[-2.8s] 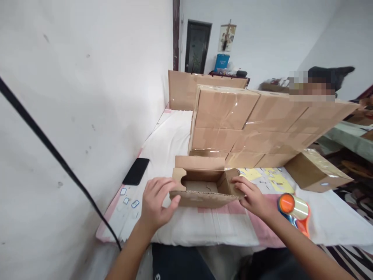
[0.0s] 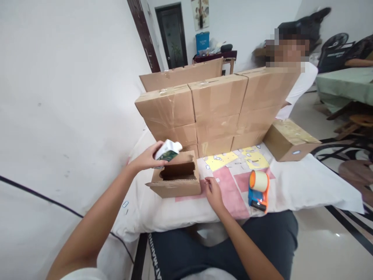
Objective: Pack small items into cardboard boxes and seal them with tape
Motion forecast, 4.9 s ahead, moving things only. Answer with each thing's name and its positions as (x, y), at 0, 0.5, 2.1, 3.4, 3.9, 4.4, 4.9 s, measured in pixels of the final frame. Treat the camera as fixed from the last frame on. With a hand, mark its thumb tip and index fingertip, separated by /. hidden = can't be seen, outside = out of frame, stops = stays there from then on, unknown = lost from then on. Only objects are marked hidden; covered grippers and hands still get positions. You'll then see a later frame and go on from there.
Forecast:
brown cardboard box: (176, 176) (176, 176) (179, 177) (185, 187) stops
small green and white carton: (168, 151) (183, 175) (183, 183) hidden hidden hidden hidden
orange and blue tape dispenser: (258, 191) (258, 191) (258, 191) (258, 191) (258, 191) (259, 191) (255, 198)
left hand: (168, 163)/(169, 149) (174, 180)/(177, 176) unknown
right hand: (207, 182)/(205, 180) (206, 182)/(204, 182) (201, 180)/(202, 168) (201, 197)/(202, 177) (200, 196)/(202, 176) (267, 174)/(268, 171) (252, 189)/(252, 188)

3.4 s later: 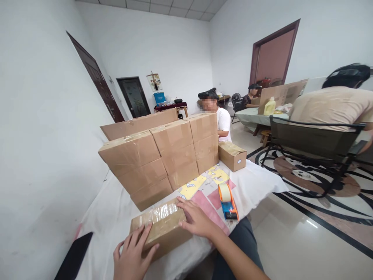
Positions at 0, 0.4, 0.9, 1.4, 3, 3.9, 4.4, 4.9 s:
brown cardboard box: (161, 228) (162, 227) (164, 225) (164, 225) (160, 229) (160, 229) (165, 221) (168, 221)
orange and blue tape dispenser: (227, 201) (227, 201) (227, 201) (225, 208) (250, 229) (220, 193) stops
left hand: (152, 243)/(150, 226) (156, 241)/(151, 224) (159, 240)/(152, 224) (161, 238)/(157, 224) unknown
right hand: (179, 227)/(175, 206) (177, 227)/(176, 204) (225, 182)/(227, 181) (220, 200)/(221, 199) (259, 202)/(251, 219) (178, 228)/(177, 235) (157, 209)/(162, 212) (159, 210)/(163, 207)

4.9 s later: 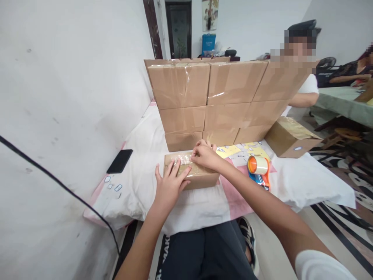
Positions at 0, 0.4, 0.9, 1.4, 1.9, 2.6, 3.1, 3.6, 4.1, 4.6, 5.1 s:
brown cardboard box: (192, 170) (190, 169) (184, 171) (185, 171) (180, 169) (179, 170) (180, 169) (180, 170) (179, 170) (180, 171) (171, 174)
small blue-edged label sticker: hidden hidden hidden (265, 144) (218, 167) (217, 168) (217, 167) (217, 169) (216, 169) (209, 177) (202, 185)
left hand: (188, 179)/(191, 168) (189, 179)/(195, 172) (188, 177)/(195, 170) (187, 178)/(196, 170) (186, 179)/(193, 172) (185, 180)/(192, 172) (185, 179)/(191, 173) (185, 179)/(192, 173) (185, 179)/(190, 173) (188, 184)/(191, 173) (206, 186)/(203, 176)
right hand: (191, 157)/(195, 157) (248, 142)/(249, 143) (259, 153)/(256, 150) (265, 143)/(261, 144) (219, 170)/(217, 171) (219, 173)/(215, 171) (221, 178)/(217, 168) (222, 178)/(216, 170) (220, 176)/(214, 166) (216, 183)/(213, 167) (209, 196)/(202, 182)

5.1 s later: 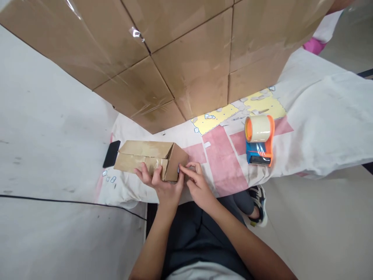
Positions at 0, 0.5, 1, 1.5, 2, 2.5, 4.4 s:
brown cardboard box: (152, 160) (150, 160) (151, 157) (193, 119) (366, 95) (324, 58) (328, 59)
small blue-edged label sticker: (178, 169) (180, 168) hidden hidden hidden outside hidden
left hand: (182, 170)/(164, 166) (180, 169)/(164, 167) (177, 168)/(166, 165) (232, 172)/(239, 185) outside (348, 80)/outside (172, 136)/(175, 137)
right hand: (189, 179)/(178, 166) (183, 164)/(179, 147) (183, 169)/(179, 153) (248, 170)/(266, 144) outside (350, 105)/outside (109, 122)/(106, 113)

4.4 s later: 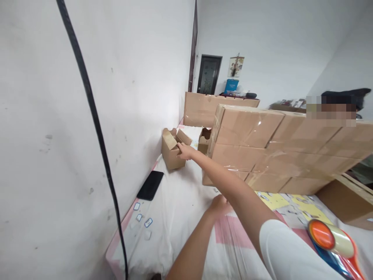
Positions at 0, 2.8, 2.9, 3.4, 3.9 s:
brown cardboard box: (174, 149) (220, 207) stops
white plastic pouch: hidden (249, 190) (247, 195) (242, 198) hidden
left hand: (237, 203)/(235, 204) (244, 195)/(232, 180) (241, 201)/(232, 190) (235, 203)/(234, 197) (231, 203)/(236, 206)
right hand: (177, 158)/(177, 149) (253, 210)/(248, 203) (252, 210)/(248, 203) (254, 210)/(250, 204) (254, 211)/(249, 207)

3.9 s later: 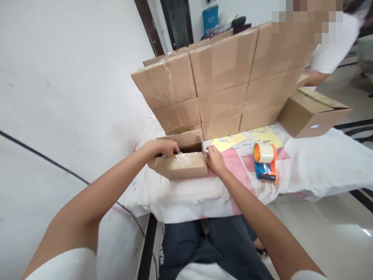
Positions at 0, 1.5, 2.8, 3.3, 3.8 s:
brown cardboard box: (181, 158) (177, 165) (183, 163) stops
left hand: (174, 152)/(179, 153) (172, 174)/(175, 179) (162, 170)/(155, 150) (169, 166)/(164, 150) (180, 169)/(179, 154)
right hand: (208, 153)/(205, 151) (197, 151)/(195, 150) (198, 148)/(196, 139) (210, 149)/(205, 144) (263, 152)/(262, 151)

